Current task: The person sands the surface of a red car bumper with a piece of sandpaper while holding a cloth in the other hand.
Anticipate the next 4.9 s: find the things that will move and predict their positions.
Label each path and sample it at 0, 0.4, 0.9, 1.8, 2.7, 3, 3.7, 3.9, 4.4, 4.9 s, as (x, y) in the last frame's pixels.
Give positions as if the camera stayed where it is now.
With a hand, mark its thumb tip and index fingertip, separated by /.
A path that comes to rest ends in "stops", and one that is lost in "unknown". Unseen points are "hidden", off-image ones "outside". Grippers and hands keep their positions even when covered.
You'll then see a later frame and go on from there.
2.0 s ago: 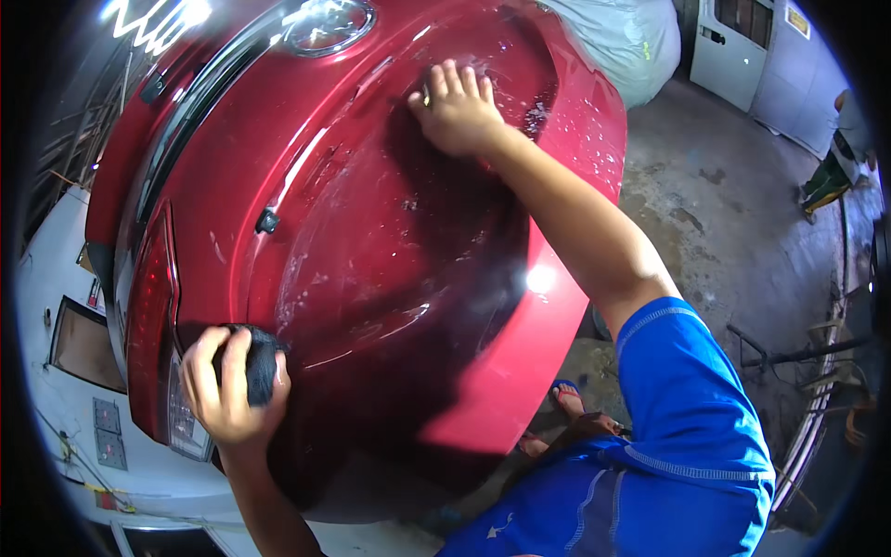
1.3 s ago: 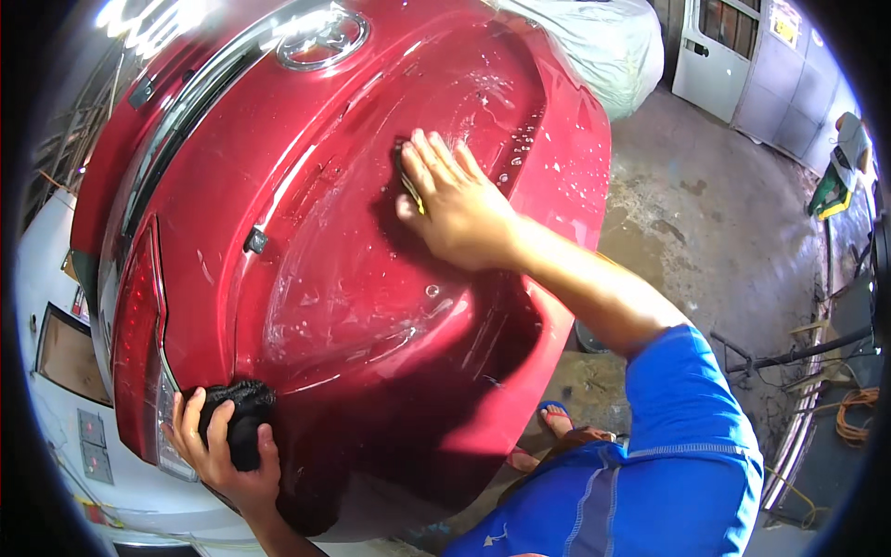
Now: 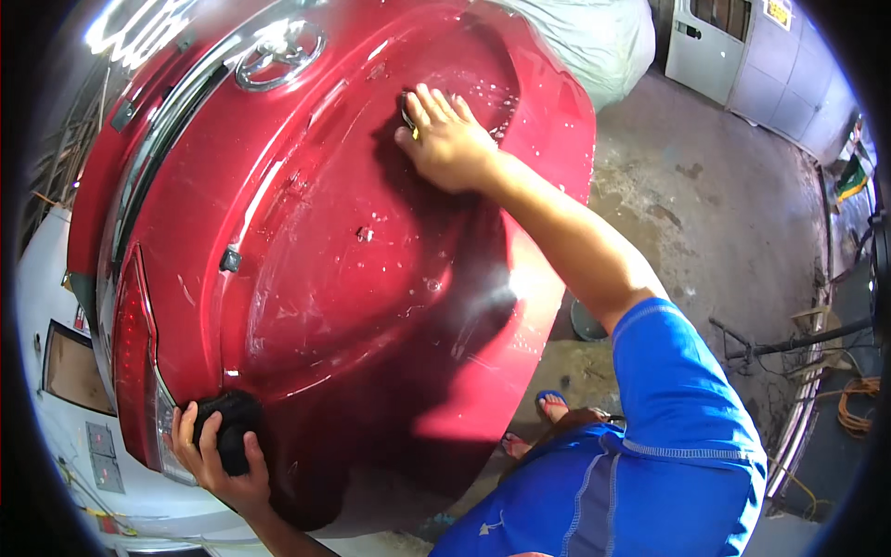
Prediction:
dark sandpaper on a yellow-edged pad: (415, 113) (411, 194) (456, 127) (386, 201) (398, 152) (439, 118) (371, 235) (404, 143) (415, 133) (428, 129)
right hand: (400, 144)/(414, 102) (405, 226)/(405, 174) (446, 156)/(464, 124) (410, 241)/(392, 179) (401, 191)/(405, 138) (423, 154)/(437, 113) (387, 243)/(385, 187) (399, 184)/(407, 134) (402, 166)/(417, 122) (414, 178)/(419, 138)

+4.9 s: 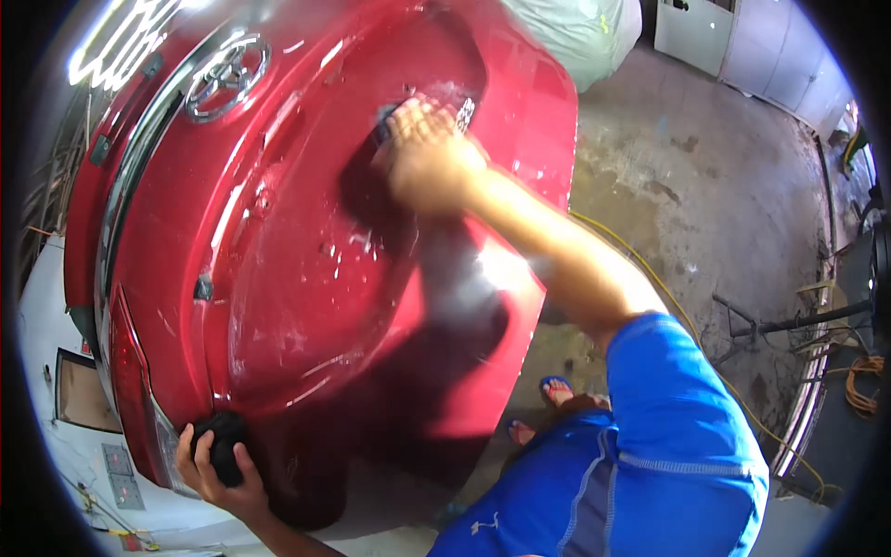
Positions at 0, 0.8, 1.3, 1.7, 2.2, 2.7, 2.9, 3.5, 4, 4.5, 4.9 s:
dark gray cloth: (223, 444) (278, 360) (286, 353) (295, 353) (293, 358) (296, 353) (301, 346) (302, 346) (307, 340) (295, 353) (295, 352)
dark sandpaper on a yellow-edged pad: (395, 125) (344, 188) (358, 167) (368, 174) (362, 221) (350, 203) (362, 127) (339, 132) (372, 109) (297, 216) (284, 259)
left hand: (231, 445)/(205, 437) (293, 367)/(262, 338) (304, 363)/(271, 332) (314, 365)/(282, 320) (305, 369)/(277, 326) (313, 364)/(282, 323) (316, 357)/(288, 310) (319, 360)/(287, 321) (326, 358)/(292, 316) (319, 364)/(282, 324) (316, 364)/(281, 324)
right hand: (384, 178)/(388, 135) (350, 227)/(351, 169) (350, 201)/(361, 145) (374, 209)/(377, 147) (364, 260)/(367, 195) (349, 244)/(355, 176) (352, 172)/(358, 121) (329, 175)/(333, 124) (373, 154)/(355, 105) (352, 231)/(296, 212) (340, 281)/(276, 274)

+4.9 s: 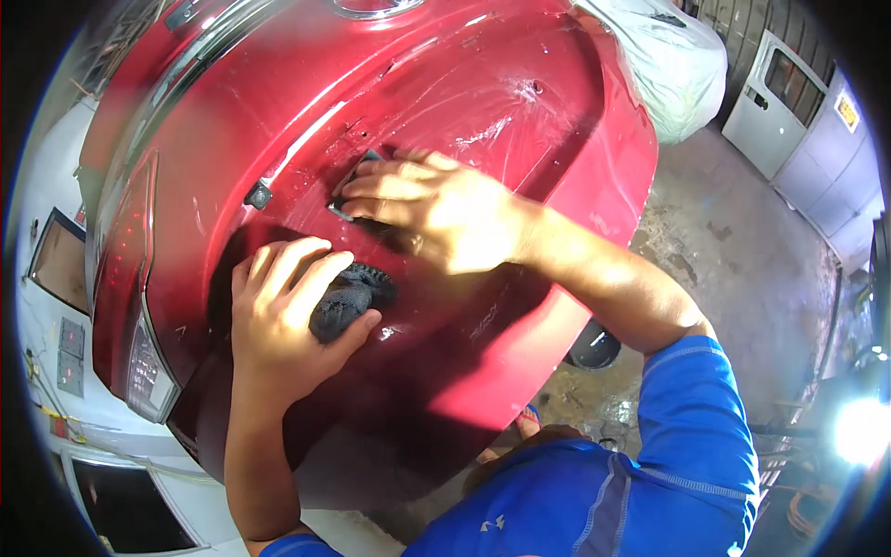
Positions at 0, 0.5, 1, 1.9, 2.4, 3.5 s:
dark gray cloth: (345, 298) (355, 295) (363, 289) (352, 294) (340, 305) (504, 22)
dark sandpaper on a yellow-edged pad: (365, 195) (399, 150) (504, 89) (429, 142) (374, 195) (639, 300)
left hand: (363, 319)/(342, 263) (372, 313)/(351, 258) (379, 309)/(359, 252) (368, 316)/(348, 259) (355, 317)/(331, 264) (537, 48)/(511, 36)
right hand: (413, 241)/(352, 207) (438, 190)/(403, 157) (502, 144)/(469, 106) (447, 190)/(434, 131) (424, 176)/(409, 116) (665, 307)/(643, 298)

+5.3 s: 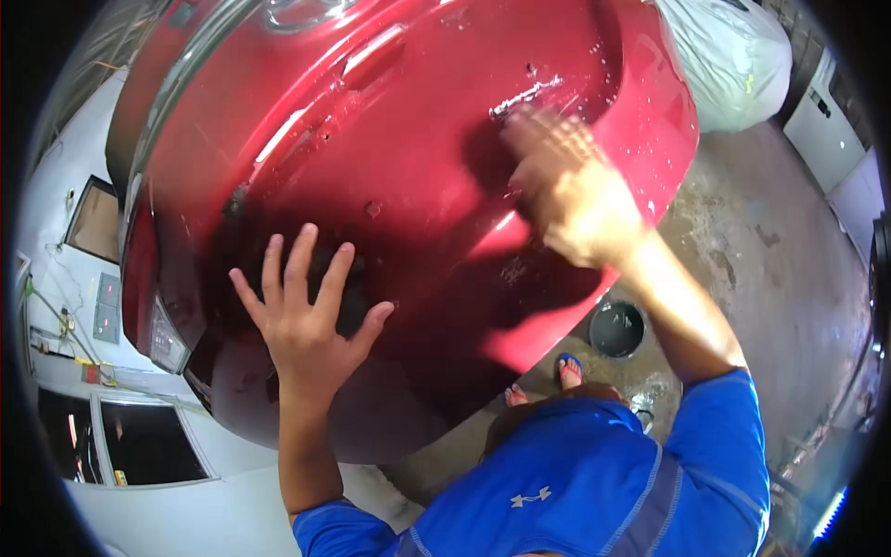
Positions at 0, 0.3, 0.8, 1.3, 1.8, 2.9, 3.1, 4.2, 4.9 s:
dark gray cloth: (334, 292) (334, 288) (326, 292) (328, 287) (292, 378) (730, 463) (750, 438) (676, 373) (675, 357)
dark sandpaper on a yellow-edged pad: (526, 143) (584, 143) (467, 219) (580, 102) (511, 153) (457, 169) (500, 125) (416, 237) (482, 220)
left hand: (388, 298)/(348, 245) (389, 312)/(341, 253) (386, 307)/(337, 251) (383, 302)/(339, 251) (300, 372)/(268, 371) (724, 481)/(720, 470) (748, 450)/(742, 444) (662, 392)/(665, 385) (668, 379)/(672, 375)
right hand: (540, 161)/(543, 120) (569, 198)/(563, 148) (518, 215)/(498, 168) (574, 136)/(556, 100) (564, 193)/(508, 177) (504, 166)/(448, 180) (540, 127)/(490, 146) (475, 227)/(407, 247) (529, 193)/(470, 223)

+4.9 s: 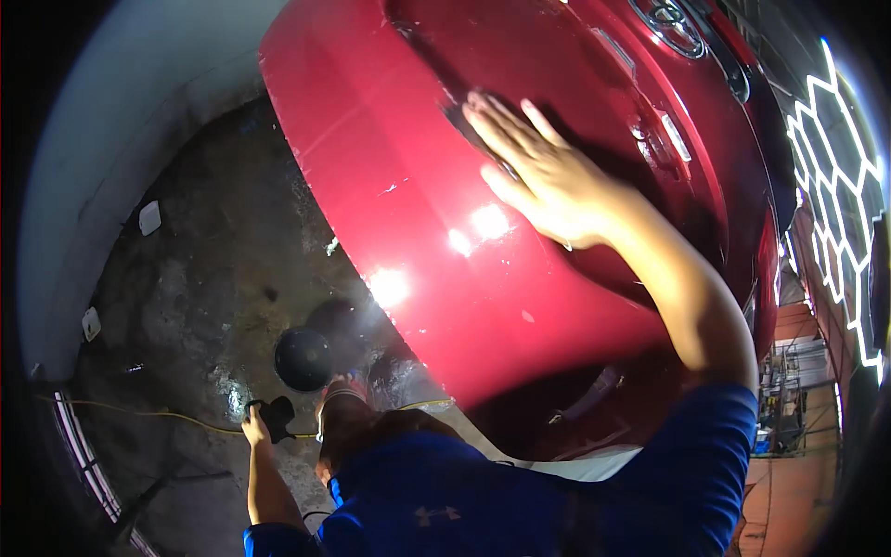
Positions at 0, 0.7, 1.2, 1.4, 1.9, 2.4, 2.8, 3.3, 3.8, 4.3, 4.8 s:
dark gray cloth: (273, 416) (261, 405) (256, 385) (257, 386) (238, 409) (241, 404) (248, 399) (253, 390) (263, 379) (256, 368) (259, 360)
dark sandpaper on a yellow-edged pad: (477, 124) (532, 140) (480, 84) (499, 141) (525, 179) (559, 207) (517, 154) (547, 198) (550, 230) (555, 220) (498, 116)
left hand: (251, 402)/(255, 410) (248, 377)/(244, 388) (254, 368)/(246, 373) (248, 374)/(243, 377) (231, 386)/(224, 401) (235, 384)/(226, 396) (237, 375)/(232, 390) (239, 364)/(249, 382) (259, 355)/(269, 371) (250, 341)/(256, 356) (244, 337)/(257, 346)
right hand: (493, 180)/(477, 115) (535, 190)/(514, 132) (490, 132)/(479, 83) (507, 197)/(493, 133) (529, 235)/(519, 169) (559, 249)/(543, 187) (526, 213)/(515, 154) (546, 245)/(538, 184) (553, 267)/(541, 197) (551, 259)/(540, 198) (501, 166)/(494, 110)

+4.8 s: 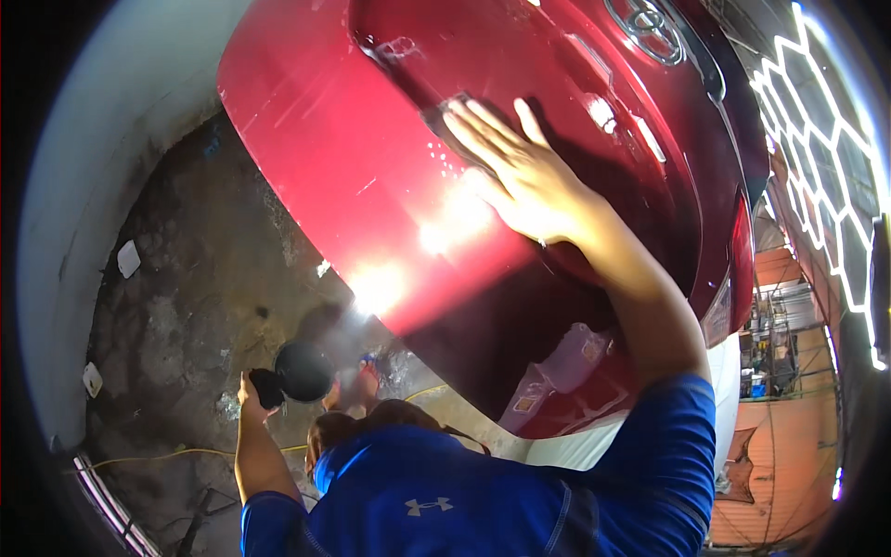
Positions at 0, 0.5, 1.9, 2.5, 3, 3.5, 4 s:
dark gray cloth: (265, 387) (260, 359) (534, 248) (502, 297) (272, 340) (287, 369) (270, 369)
dark sandpaper on a yellow-edged pad: (458, 127) (445, 110) (645, 383) (692, 295) (495, 188) (527, 200) (593, 254)
left hand: (245, 368)/(259, 374) (236, 346)/(250, 349) (524, 300)/(548, 242) (497, 327)/(508, 297) (268, 326)/(265, 326) (265, 352)/(266, 362) (270, 353)/(269, 368)
right hand: (469, 178)/(453, 121) (473, 159)/(452, 105) (665, 416)/(652, 363) (680, 310)/(692, 257) (517, 261)/(501, 207) (543, 260)/(526, 206) (603, 296)/(594, 239)

